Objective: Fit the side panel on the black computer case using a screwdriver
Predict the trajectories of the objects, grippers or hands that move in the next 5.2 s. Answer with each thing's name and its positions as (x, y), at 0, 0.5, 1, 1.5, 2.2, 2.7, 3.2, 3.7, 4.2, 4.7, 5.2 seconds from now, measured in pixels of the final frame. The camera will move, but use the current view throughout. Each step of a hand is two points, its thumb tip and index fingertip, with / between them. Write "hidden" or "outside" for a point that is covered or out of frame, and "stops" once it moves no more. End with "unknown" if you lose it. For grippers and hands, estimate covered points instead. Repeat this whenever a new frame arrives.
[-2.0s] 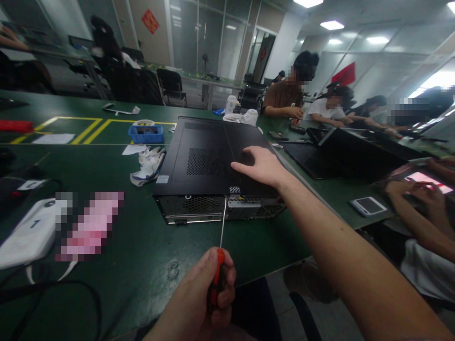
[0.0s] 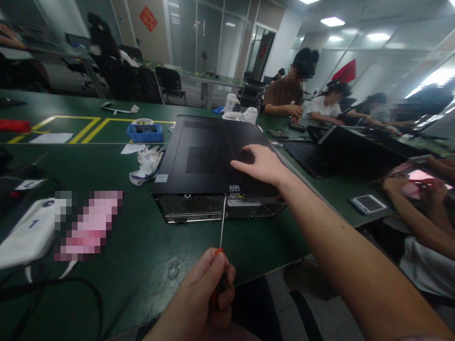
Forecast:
left hand: (225, 248)/(229, 271) (222, 248)/(227, 264) (224, 245)/(233, 259) (224, 246)/(235, 261) (228, 251)/(233, 260) (229, 256)/(228, 267) (225, 250)/(230, 261) (230, 256)/(235, 268) (224, 251)/(228, 268) (222, 249)/(232, 262) (224, 250)/(235, 262)

